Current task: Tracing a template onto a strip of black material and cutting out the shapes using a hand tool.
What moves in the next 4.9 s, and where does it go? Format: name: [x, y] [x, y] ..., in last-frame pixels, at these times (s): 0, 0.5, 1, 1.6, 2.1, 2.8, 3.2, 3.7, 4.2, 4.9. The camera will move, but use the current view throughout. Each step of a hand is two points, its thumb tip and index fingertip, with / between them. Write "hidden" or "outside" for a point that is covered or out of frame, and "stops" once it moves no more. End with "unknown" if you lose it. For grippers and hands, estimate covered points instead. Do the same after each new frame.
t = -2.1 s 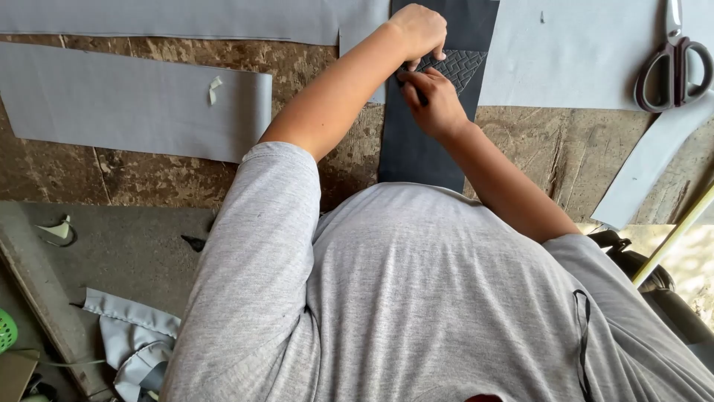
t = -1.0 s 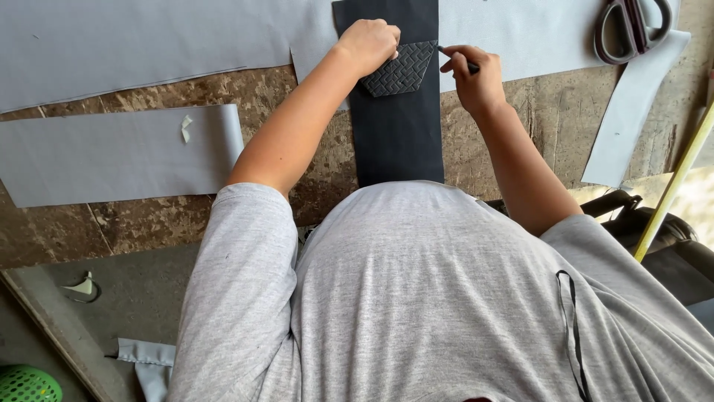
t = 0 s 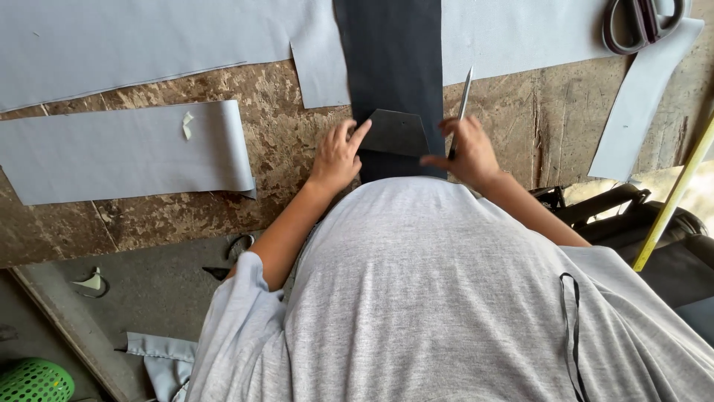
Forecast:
black trapezoid template: [393, 133] [396, 78] [393, 66] stops
black and silver pen: [461, 114] [458, 69] [455, 55] stops
left hand: [355, 157]/[369, 121] [357, 101]/[363, 91] [356, 92]/[357, 79] [357, 92]/[358, 80] [358, 92]/[360, 82] [359, 91]/[361, 81] [359, 92]/[361, 81] [359, 91]/[361, 81] [356, 88]/[361, 82] [358, 84]/[351, 82]
right hand: [422, 162]/[445, 135] [426, 98]/[442, 93] [429, 82]/[440, 79] [430, 80]/[441, 79] [431, 80]/[442, 80] [435, 80]/[443, 80] stops

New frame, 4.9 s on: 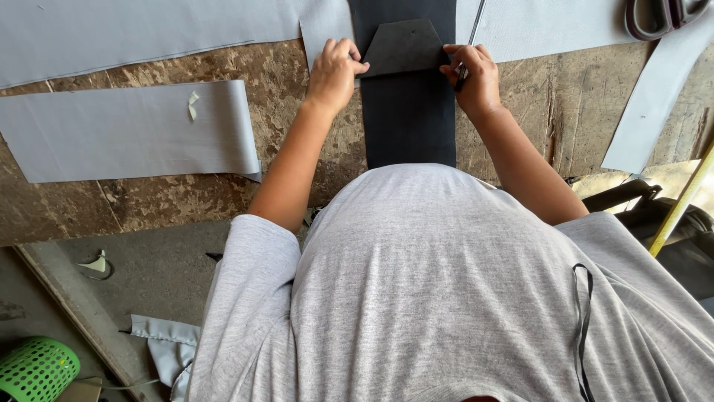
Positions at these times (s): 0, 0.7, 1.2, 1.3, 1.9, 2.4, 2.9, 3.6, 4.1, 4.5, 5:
black and silver pen: [471, 42] [503, 35] [472, 42] [472, 42] [474, 41] [475, 42] [477, 41] [489, 23] [372, 21] outside outside
left hand: [365, 68]/[358, 66] [359, 56]/[368, 64] [359, 71]/[366, 70] [362, 69]/[369, 67] [370, 70]/[374, 64] [371, 71]/[375, 65] [373, 64]/[373, 66] [405, 57]/[411, 46] [408, 76]/[424, 51] [406, 69]/[427, 47] [409, 71]/[429, 45]
right hand: [450, 66]/[455, 68] [482, 48]/[479, 54] [461, 66]/[456, 67] [462, 67]/[457, 67] [461, 69]/[457, 67] [460, 68]/[456, 67] [459, 67]/[460, 67] [465, 48]/[462, 46] [357, 23]/[368, 39] outside/[394, 4] outside/[445, 3]

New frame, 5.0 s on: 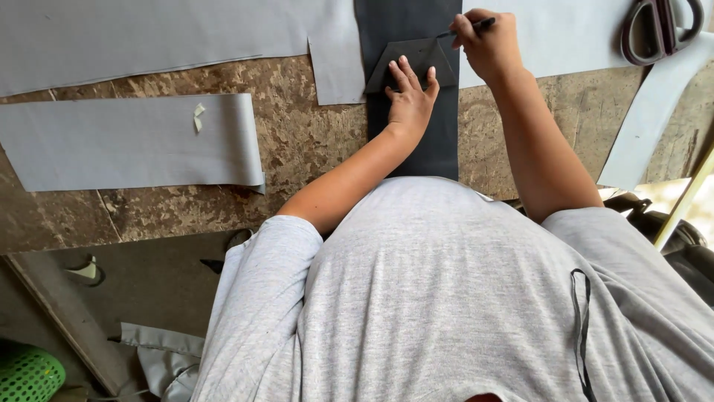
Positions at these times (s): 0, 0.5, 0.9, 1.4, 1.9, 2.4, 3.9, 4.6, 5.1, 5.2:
black trapezoid template: [412, 65] [412, 65] [413, 114] [416, 40] outside [391, 48] [399, 22] stops
black and silver pen: [466, 28] [526, 103] [487, 94] [493, 28] [481, 9] [437, 48] [446, 2] [444, 24] [460, 13] hidden
left hand: [412, 91]/[432, 67] [391, 75]/[410, 35] [394, 122]/[405, 97] [396, 43]/[394, 13] outside [445, 78]/[448, 57] [350, 5]/[339, 2] [354, 7]/[345, 9] [352, 6]/[340, 3] [353, 6]/[346, 1]
right hand: [457, 17]/[451, 32] [504, 83]/[497, 87] [451, 120]/[467, 108] [450, 41]/[475, 33] outside [408, 65]/[433, 32] [422, 52]/[435, 16] [420, 51]/[434, 14] [436, 33]/[451, 4] [438, 41]/[447, 6]

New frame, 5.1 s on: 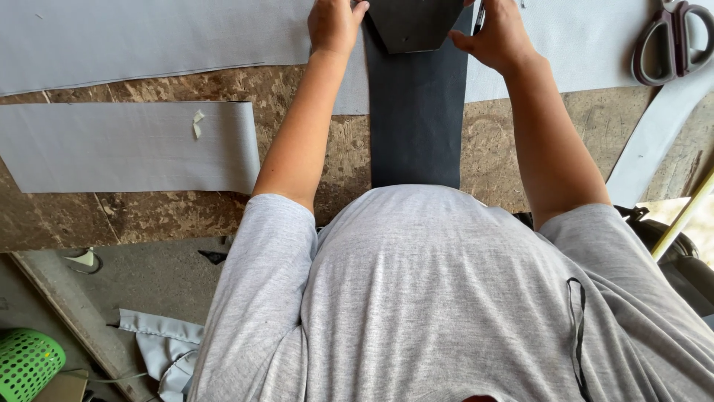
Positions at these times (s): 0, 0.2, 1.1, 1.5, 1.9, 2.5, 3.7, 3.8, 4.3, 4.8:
black and silver pen: [480, 17] hidden hidden hidden hidden hidden hidden [380, 18] [384, 27] outside
left hand: [364, 2]/outside [365, 2]/outside [366, 0]/outside [367, 0]/outside outside [445, 68]/[434, 37] [433, 60]/[440, 49] [436, 60]/[441, 42] [439, 58]/[447, 37] [427, 33]/[444, 24]
right hand: [453, 37]/[471, 7] [454, 44]/[466, 9] [448, 39]/[462, 5] [448, 38]/[460, 4] [448, 41]/[461, 7] outside/[438, 20] unknown

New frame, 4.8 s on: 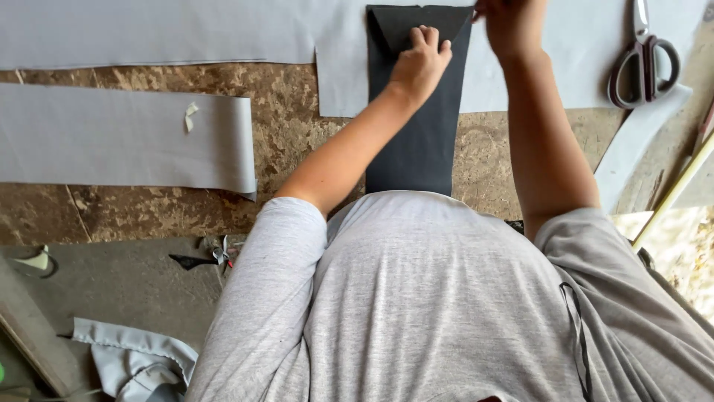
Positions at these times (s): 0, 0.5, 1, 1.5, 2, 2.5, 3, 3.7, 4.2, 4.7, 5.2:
black trapezoid template: [418, 29] [418, 29] [418, 29] [430, 38] [405, 169] [403, 173] [414, 161] [417, 144] stops
black and silver pen: [477, 11] [488, 65] [500, 25] [494, 96] [488, 168] [459, 183] [473, 175] [477, 156] stops
left hand: [427, 51]/[443, 44] [438, 48]/[447, 47] [437, 46]/[447, 46] [417, 64]/[435, 10] [389, 194]/[400, 161] [369, 191]/[376, 176] [377, 179]/[385, 167] [380, 164]/[385, 157] stops
right hand: outside/[475, 12] [478, 58]/[475, 66] [485, 19]/[490, 36] unknown

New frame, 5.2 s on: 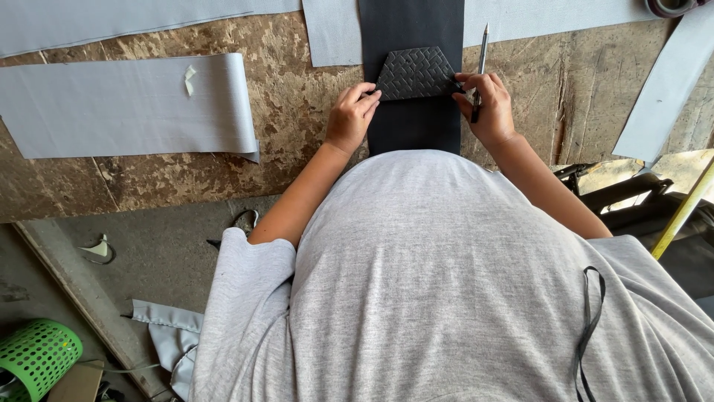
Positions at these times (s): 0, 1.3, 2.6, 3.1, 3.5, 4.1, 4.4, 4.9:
black trapezoid template: [416, 74] [418, 73] [417, 67] [417, 67] [417, 67] [430, 81] [425, 76] [418, 81]
black and silver pen: [480, 74] [482, 73] [383, 48] [448, 3] [478, 32] [555, 92] [508, 102] [465, 67]
left hand: [378, 100]/[379, 92] [417, 104]/[431, 94] [425, 93]/[433, 85] [424, 95]/[435, 75] [425, 99]/[438, 78] [414, 89]/[429, 45] [415, 136]/[421, 117] [380, 82]/[389, 59]
right hand: [457, 92]/[465, 89] [458, 93]/[468, 91] [372, 54]/[388, 66] [448, 1]/[462, 9] [468, 28]/[469, 29] [540, 87]/[534, 84] [472, 125]/[489, 112] [431, 106]/[449, 81]

